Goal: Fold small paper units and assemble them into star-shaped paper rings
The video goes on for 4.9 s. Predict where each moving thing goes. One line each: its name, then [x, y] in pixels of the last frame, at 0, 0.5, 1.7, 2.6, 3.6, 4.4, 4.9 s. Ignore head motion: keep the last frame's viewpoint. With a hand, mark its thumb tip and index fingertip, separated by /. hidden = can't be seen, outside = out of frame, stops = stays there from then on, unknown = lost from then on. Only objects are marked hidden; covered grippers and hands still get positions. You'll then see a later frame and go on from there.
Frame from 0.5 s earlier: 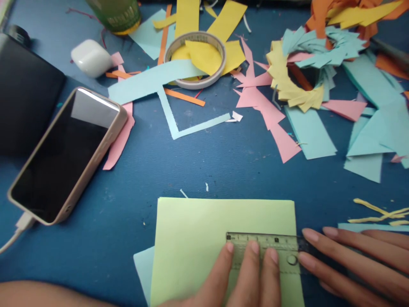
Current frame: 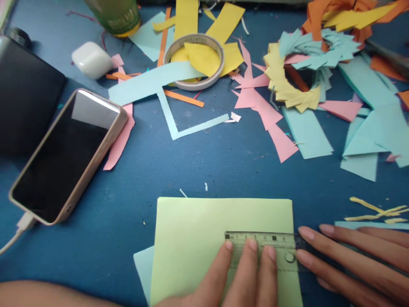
light green paper sheet: hidden [220, 252] [216, 251] [214, 254] [219, 249] [228, 285] [220, 264]
clear plastic ruler: hidden [285, 249] [317, 255] [324, 263] [296, 253] hidden hidden
blue and silver drawing compass: outside outside outside [356, 267] outside outside outside

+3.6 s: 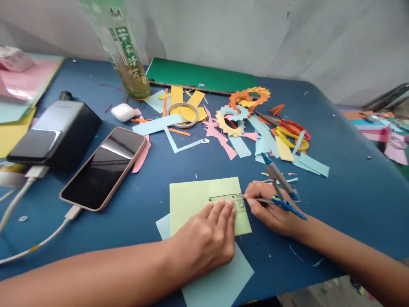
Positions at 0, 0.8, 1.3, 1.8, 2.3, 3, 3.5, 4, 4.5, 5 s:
light green paper sheet: [208, 209] [214, 210] [210, 212] [213, 218] [197, 225] [236, 276] [237, 270] [228, 228] stops
clear plastic ruler: [246, 203] [290, 207] [302, 216] [302, 216] [270, 187] [280, 187] stops
blue and silver drawing compass: [280, 193] [302, 156] [306, 178] stops
left hand: [230, 227]/[236, 210] [236, 216]/[248, 192] [244, 211]/[226, 175] [243, 208]/[221, 192] [237, 205]/[213, 192] [244, 270]/[222, 209] [205, 299]/[223, 284] [218, 238]/[205, 204] [211, 238]/[201, 206] [205, 233]/[199, 205]
right hand: [250, 199]/[249, 204] [335, 174]/[316, 169] unknown

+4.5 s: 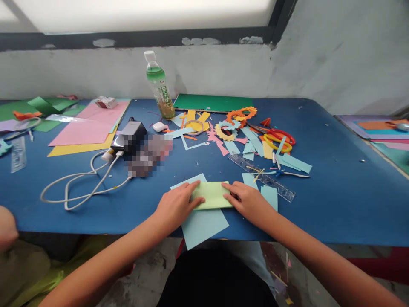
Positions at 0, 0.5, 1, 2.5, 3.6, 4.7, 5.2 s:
left hand: [202, 198]/[199, 182] [199, 197]/[198, 182] [202, 195]/[199, 181] [205, 211]/[210, 191] stops
right hand: [226, 194]/[220, 184] [226, 191]/[222, 182] [226, 192]/[226, 180] [238, 217]/[228, 207] [233, 212]/[231, 209] [213, 223]/[208, 215] [238, 226]/[230, 212]

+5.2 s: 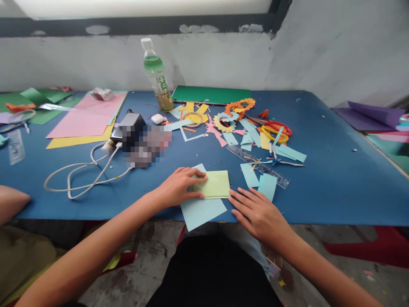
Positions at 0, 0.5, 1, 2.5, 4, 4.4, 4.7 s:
light green paper sheet: [212, 184] [213, 184] [210, 185] [210, 185] [243, 190] [229, 193] [230, 191]
left hand: [204, 196]/[208, 181] [204, 196]/[208, 181] [204, 197]/[209, 182] [212, 187]/[212, 172] [228, 175]/[231, 168] [227, 181]/[222, 184] [229, 179]/[227, 185]
right hand: [235, 209]/[227, 199] [238, 204]/[232, 197] [231, 194]/[227, 190] [225, 191]/[222, 172] [241, 180]/[253, 182] [230, 181]/[241, 187] [229, 179]/[242, 185]

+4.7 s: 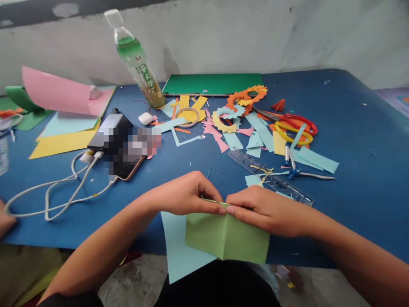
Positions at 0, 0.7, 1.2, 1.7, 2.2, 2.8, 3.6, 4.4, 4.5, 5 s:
light green paper sheet: [227, 230] [224, 231] [225, 235] [228, 228] [230, 219] stops
left hand: [227, 213]/[224, 216] [227, 214]/[225, 219] [227, 210]/[225, 213] [232, 220]/[225, 217] [231, 210]/[228, 209] [231, 206]/[226, 208] [231, 212]/[227, 211] [231, 204]/[228, 200] [231, 206]/[228, 204] [232, 215]/[228, 206]
right hand: [226, 211]/[245, 221] [229, 219]/[244, 224] [229, 214]/[237, 223] [235, 235]/[256, 240] [233, 221]/[248, 232] [233, 218]/[249, 227] [233, 221]/[253, 228] [233, 220]/[232, 221] [235, 227]/[238, 225] [235, 228]/[249, 225]

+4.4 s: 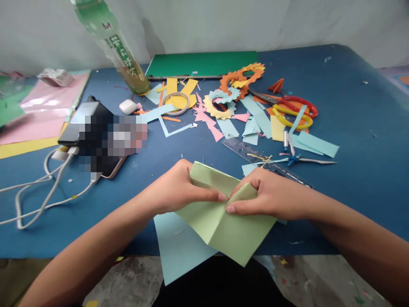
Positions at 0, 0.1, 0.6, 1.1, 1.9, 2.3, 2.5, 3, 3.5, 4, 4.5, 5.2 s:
light green paper sheet: [225, 213] [226, 213] [227, 214] [229, 216] [219, 204] [237, 215] [229, 211] [224, 201] [223, 190] [220, 184] [219, 175] [220, 180]
left hand: [227, 199]/[224, 194] [228, 201]/[224, 198] [229, 211]/[224, 201] [229, 205]/[227, 196] [227, 206]/[224, 197] [222, 202]/[220, 204] [220, 198]/[219, 201] [224, 201]/[225, 189] [223, 193]/[219, 186] [222, 187]/[218, 181] [223, 184]/[219, 176] [224, 177]/[215, 189]
right hand: [230, 216]/[229, 217] [232, 225]/[236, 221] [232, 226]/[247, 220] [232, 214]/[229, 218] [231, 220]/[233, 220] [235, 227]/[233, 213] [228, 218]/[234, 214] [224, 210]/[236, 219] [226, 199]/[225, 204] [226, 192]/[226, 196] [237, 175]/[233, 179] [239, 169]/[237, 177]

